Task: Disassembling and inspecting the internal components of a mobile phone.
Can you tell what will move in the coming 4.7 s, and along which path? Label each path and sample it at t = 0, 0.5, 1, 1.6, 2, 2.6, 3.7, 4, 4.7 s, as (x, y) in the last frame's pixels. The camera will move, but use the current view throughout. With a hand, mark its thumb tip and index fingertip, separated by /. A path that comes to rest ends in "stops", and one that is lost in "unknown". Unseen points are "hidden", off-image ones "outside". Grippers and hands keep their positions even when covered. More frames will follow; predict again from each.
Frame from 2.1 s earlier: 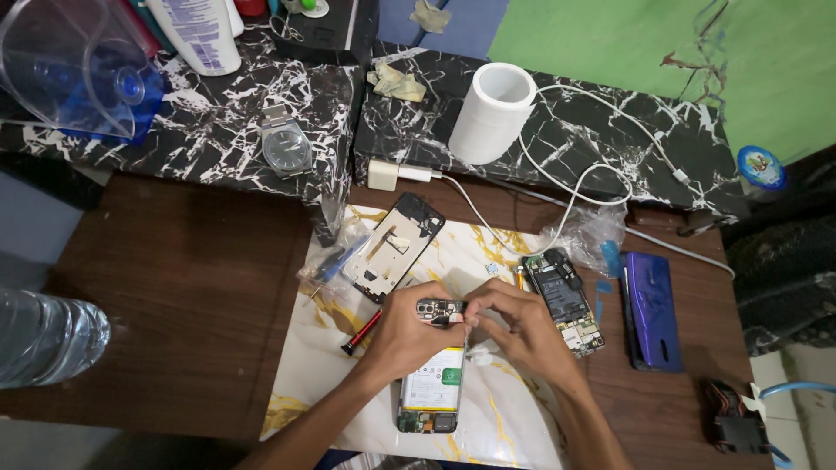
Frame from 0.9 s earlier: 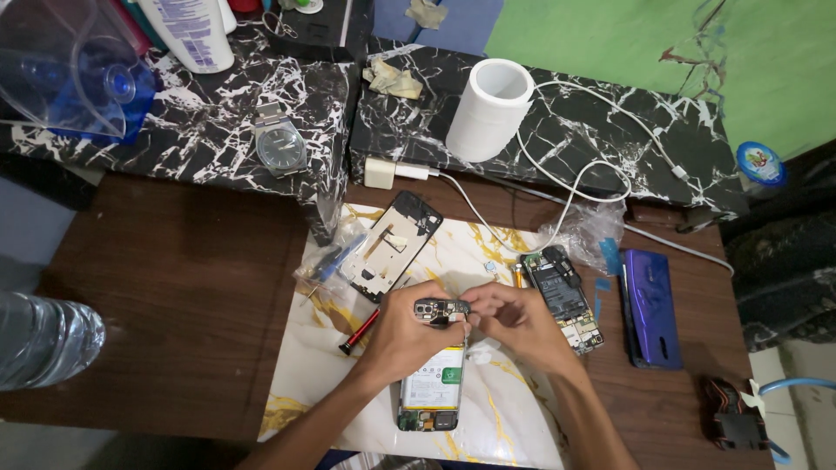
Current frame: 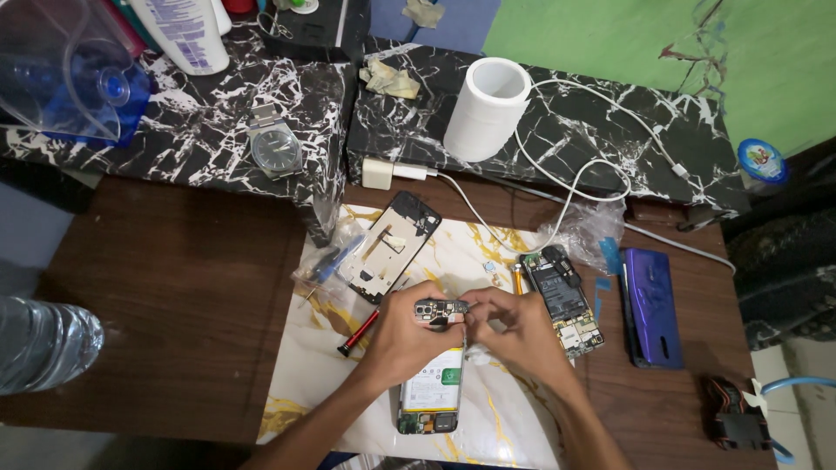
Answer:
left hand: (462, 328)/(449, 316) (467, 331)/(458, 322) (468, 333)/(457, 324) (465, 334)/(454, 326) (462, 323)/(446, 314) (457, 316)/(442, 304) (456, 328)/(463, 294) (457, 331)/(462, 297) (459, 330)/(463, 303)
right hand: (470, 321)/(466, 317) (473, 326)/(464, 310) (477, 325)/(465, 310) (480, 328)/(465, 313) (486, 317)/(471, 301) (478, 321)/(468, 306) (480, 321)/(470, 314) (482, 321)/(472, 316) (476, 325)/(470, 318)

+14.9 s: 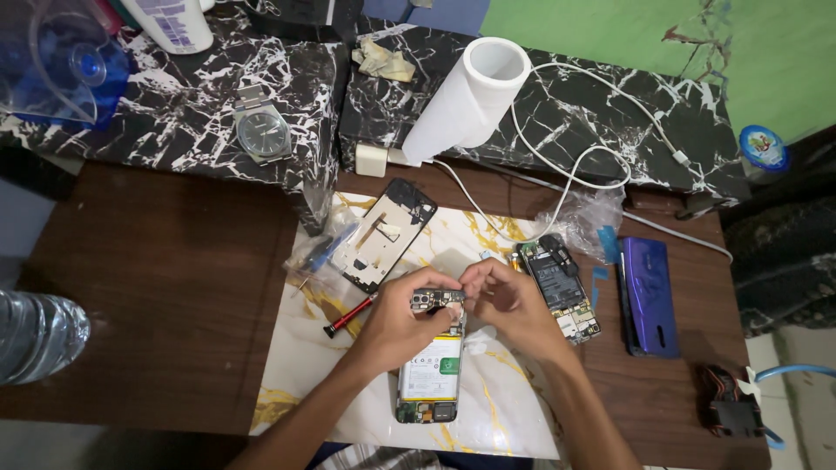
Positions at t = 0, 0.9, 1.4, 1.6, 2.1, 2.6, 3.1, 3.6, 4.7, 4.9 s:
opened phone with white battery: (431, 356) (445, 328) (448, 326) (448, 326) (444, 332) (451, 330) (448, 327) (448, 328) stops
left hand: (455, 311)/(456, 292) (436, 290)/(447, 280) (436, 281)/(447, 283) (437, 282)/(448, 284) (438, 279)/(442, 279) (445, 298)/(449, 281) (433, 304)/(448, 276) (434, 304)/(450, 278) (439, 293)/(443, 289) (439, 291)/(442, 290)
right hand: (469, 310)/(463, 288) (477, 282)/(472, 290) (482, 275)/(471, 286) (479, 275)/(470, 284) (467, 287)/(468, 300) (457, 301)/(456, 294) (470, 308)/(468, 299) (456, 300)/(452, 284) (476, 279)/(468, 306) (462, 289)/(455, 296)

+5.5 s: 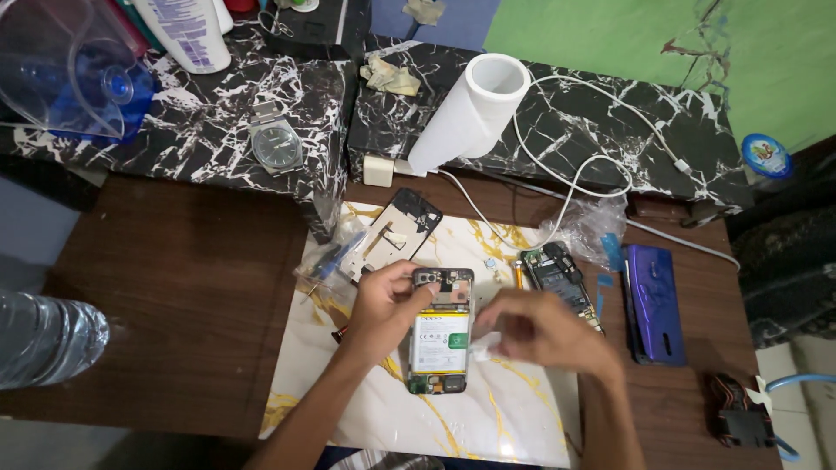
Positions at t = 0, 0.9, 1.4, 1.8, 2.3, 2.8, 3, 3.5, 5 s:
opened phone with white battery: (441, 332) (439, 347) stops
crumpled white tissue: (483, 347) (465, 311) (465, 307) (469, 305) (471, 305) (507, 279) (465, 309) (456, 308) (474, 306)
left hand: (434, 290)/(438, 280) (450, 294)/(440, 284) (450, 294)/(440, 286) (450, 297)/(440, 289) (452, 296)/(442, 287) (454, 298)/(445, 291) (436, 282)/(446, 288) (421, 272)/(442, 287) (406, 265)/(447, 290)
right hand: (493, 355)/(478, 329) (469, 318)/(465, 300) (465, 311)/(462, 304) (468, 307)/(468, 301) (471, 307)/(465, 299) (502, 287)/(499, 277) (474, 317)/(462, 299) (467, 311)/(454, 304) (480, 306)/(473, 299)

